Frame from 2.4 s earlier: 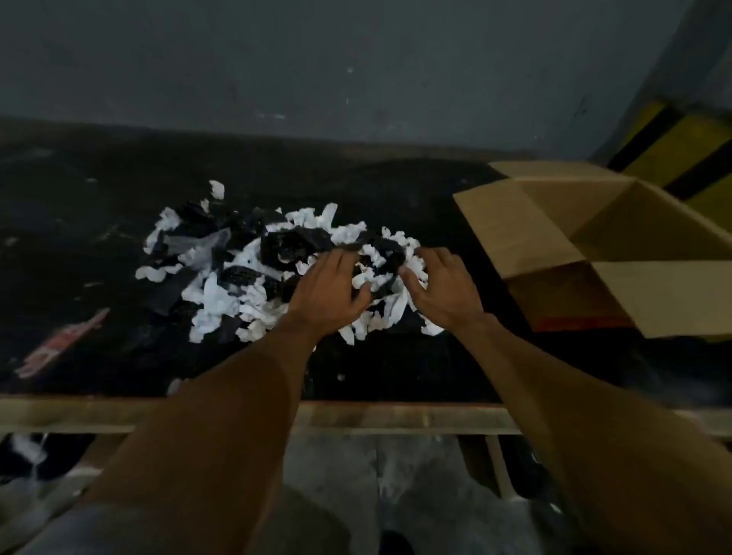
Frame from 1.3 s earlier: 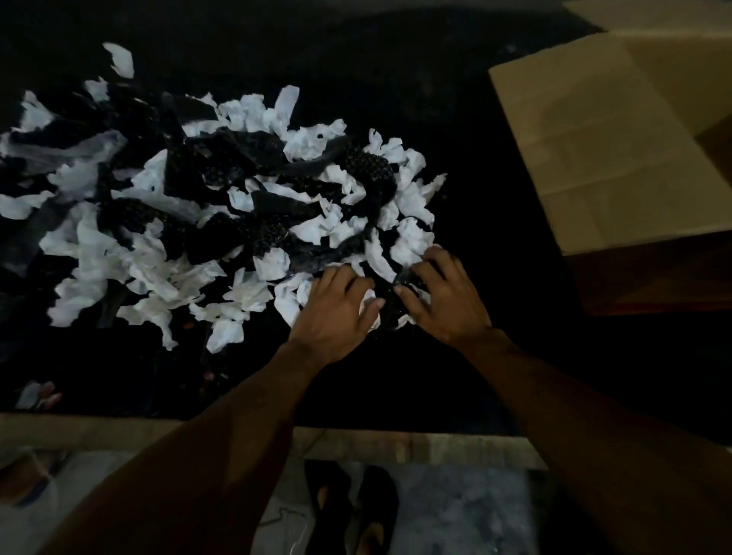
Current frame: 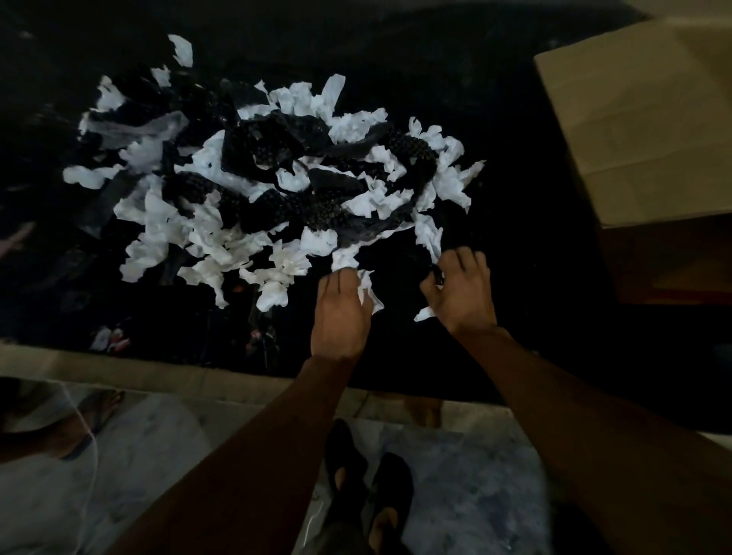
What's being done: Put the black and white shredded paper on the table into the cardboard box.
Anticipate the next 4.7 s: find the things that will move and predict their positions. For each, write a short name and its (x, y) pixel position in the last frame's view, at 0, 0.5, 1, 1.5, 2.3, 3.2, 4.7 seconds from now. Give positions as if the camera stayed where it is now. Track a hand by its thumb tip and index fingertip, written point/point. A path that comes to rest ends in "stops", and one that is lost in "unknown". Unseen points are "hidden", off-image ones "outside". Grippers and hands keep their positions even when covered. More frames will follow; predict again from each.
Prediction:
handful of white paper scraps: (364, 291) (375, 296) (360, 296) (323, 263) outside outside hidden
handful of white paper scraps: (437, 280) (449, 304) (418, 272) (449, 247) outside outside outside
left hand: (363, 292)/(356, 283) (386, 300)/(369, 302) (370, 297)/(357, 297) (342, 258)/(340, 251) outside outside (269, 293)/(188, 246)
right hand: (431, 276)/(443, 274) (437, 278)/(444, 261) (408, 268)/(424, 259) (425, 236)/(435, 228) outside outside (341, 218)/(350, 143)

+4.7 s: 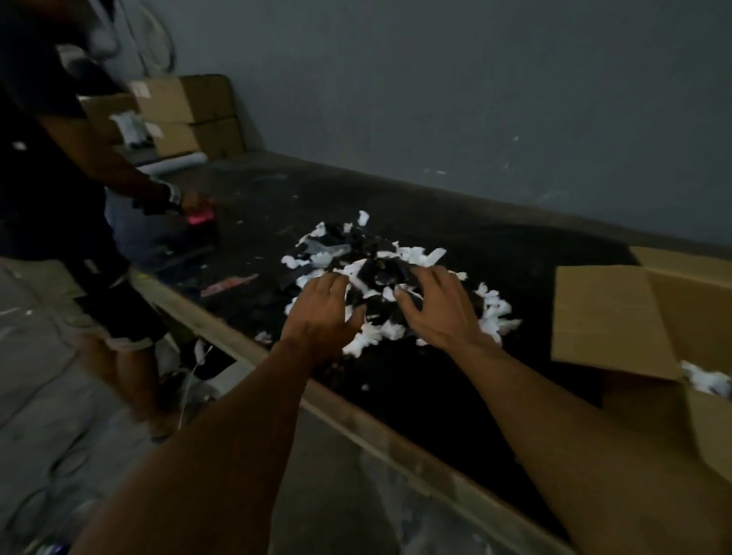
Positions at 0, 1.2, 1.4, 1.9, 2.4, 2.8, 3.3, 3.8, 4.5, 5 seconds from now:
handful of white paper scraps: (351, 351) (351, 351) (350, 370) (352, 364) (346, 359) (346, 359) (355, 310) (421, 230) outside outside
handful of white paper scraps: (376, 351) (376, 351) (383, 361) (383, 366) (390, 371) (386, 374) (408, 328) (496, 253) outside outside
left hand: (363, 305)/(343, 285) (336, 331)/(338, 309) (333, 324)/(332, 308) (330, 331)/(333, 322) (329, 333)/(324, 321) (332, 331)/(324, 325) (341, 294)/(346, 282) (409, 221)/(417, 200) outside outside
right hand: (398, 292)/(414, 270) (340, 332)/(351, 314) (351, 332)/(361, 331) (351, 339)/(357, 331) (355, 341)/(356, 335) (355, 336)/(360, 344) (361, 301)/(386, 283) (430, 224)/(480, 200) outside outside

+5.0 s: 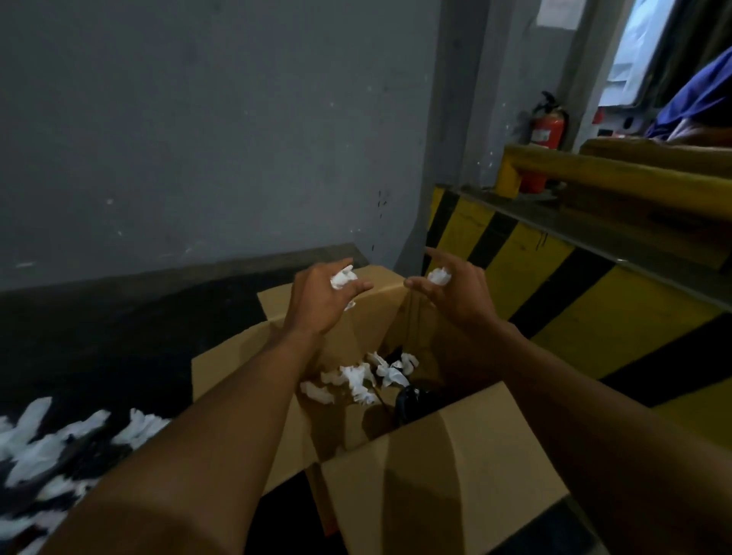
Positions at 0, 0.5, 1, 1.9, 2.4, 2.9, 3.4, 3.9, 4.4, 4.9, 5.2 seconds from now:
handful of white paper scraps: (344, 278) (349, 339) (340, 397) hidden hidden hidden hidden hidden hidden hidden hidden
handful of white paper scraps: (439, 277) (393, 336) (408, 372) hidden hidden hidden hidden hidden hidden hidden hidden
bunch of black and white shreds: hidden hidden hidden hidden (52, 533) (52, 533) (52, 533) (65, 530) (84, 540) (80, 543) (85, 545)
left hand: (369, 282)/(347, 260) (368, 335)/(349, 330) (353, 332)/(336, 324) (22, 540)/outside outside outside outside (25, 553)/outside outside outside outside/(32, 539)
right hand: (404, 280)/(427, 247) (384, 314)/(388, 334) (396, 322)/(378, 300) (103, 440)/(114, 395) outside (61, 513)/(72, 484) (63, 485)/(95, 436) (41, 551)/(114, 470) (117, 513)/(108, 482) (93, 540)/(125, 497) (101, 537)/(125, 503)

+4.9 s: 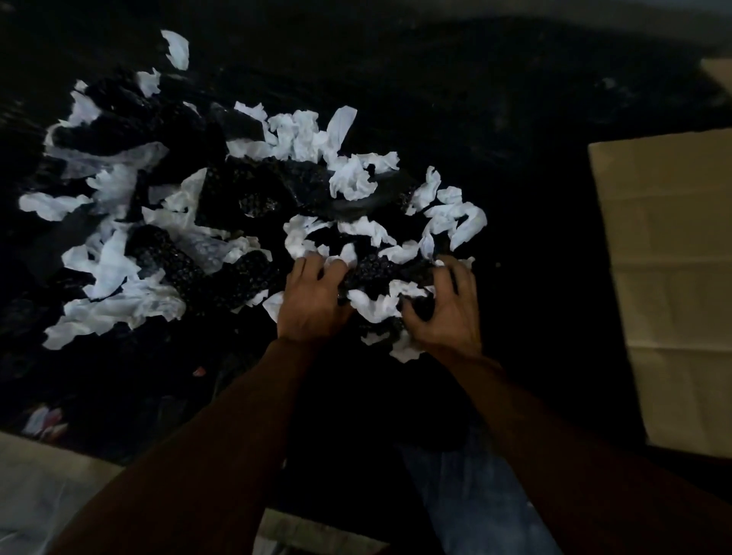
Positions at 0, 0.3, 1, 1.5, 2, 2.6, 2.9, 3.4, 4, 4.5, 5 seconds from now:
bunch of black and white shreds: (382, 291) (386, 296) (387, 209) (527, 85) hidden hidden outside outside outside outside hidden
left hand: (352, 297)/(338, 273) (352, 293)/(349, 266) (345, 200)/(297, 142) (411, 74)/outside unknown
right hand: (403, 300)/(427, 273) (403, 299)/(426, 279) (408, 214)/(435, 172) (546, 89)/(605, 14) unknown

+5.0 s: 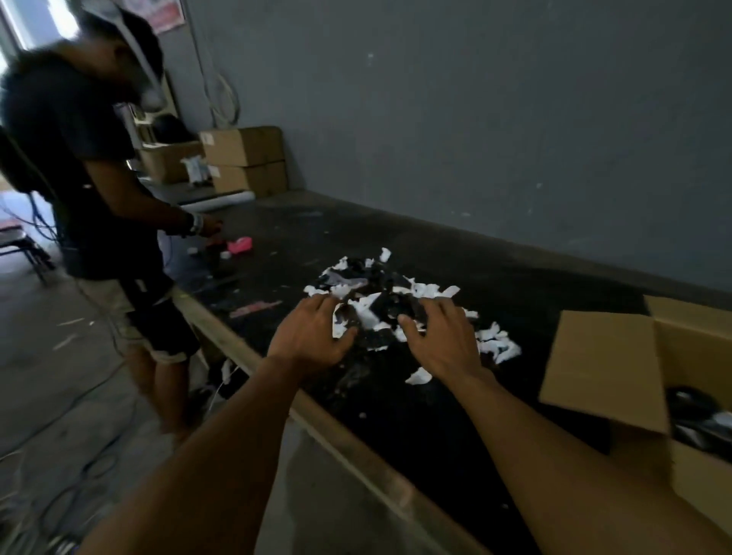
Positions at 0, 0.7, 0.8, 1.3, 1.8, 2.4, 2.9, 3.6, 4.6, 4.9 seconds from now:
handful of black and white shreds: hidden (450, 312) (450, 312) (450, 312) (457, 317) (457, 296) (455, 297) (442, 316) (431, 267) (427, 253)
handful of black and white shreds: (496, 342) (496, 342) (496, 342) (496, 342) (485, 346) (505, 335) (476, 326) (479, 352) (475, 294) (481, 278)
left hand: (356, 324)/(340, 294) (411, 321)/(405, 303) (420, 315)/(415, 302) (467, 312)/(472, 290) (467, 321)/(463, 322) (474, 284)/(465, 273) (461, 289)/(459, 294) (453, 329)/(461, 312) (446, 273)/(443, 258) (445, 260)/(445, 241)
right hand: (403, 316)/(420, 303) (450, 326)/(466, 322) (456, 324)/(475, 320) (457, 334)/(494, 315) (471, 347)/(484, 336) (497, 328)/(505, 324) (469, 319)/(472, 321) (462, 338)/(476, 343) (466, 284)/(491, 278) (468, 270)/(498, 260)

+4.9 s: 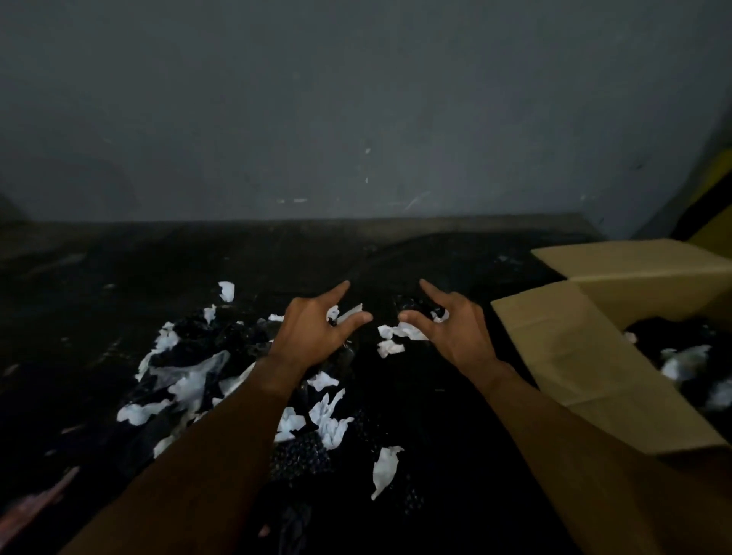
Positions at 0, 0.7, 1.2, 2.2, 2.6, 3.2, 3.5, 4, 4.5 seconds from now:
handful of black and white shreds: (342, 318) (612, 318) outside (723, 343) (728, 368) hidden hidden hidden hidden
handful of black and white shreds: (423, 320) outside outside outside outside hidden hidden hidden hidden
left hand: (368, 315)/(345, 279) (660, 298)/(600, 237) outside (703, 337)/(690, 307) outside/(698, 293) (677, 323)/(620, 278) (481, 444)/(429, 398) outside/(299, 546) (330, 491)/(296, 465)
right hand: (401, 314)/(423, 281) (694, 316)/(731, 270) outside outside outside (697, 303)/(677, 277) (521, 393)/(510, 351) (390, 535)/(392, 482) (364, 482)/(366, 438)

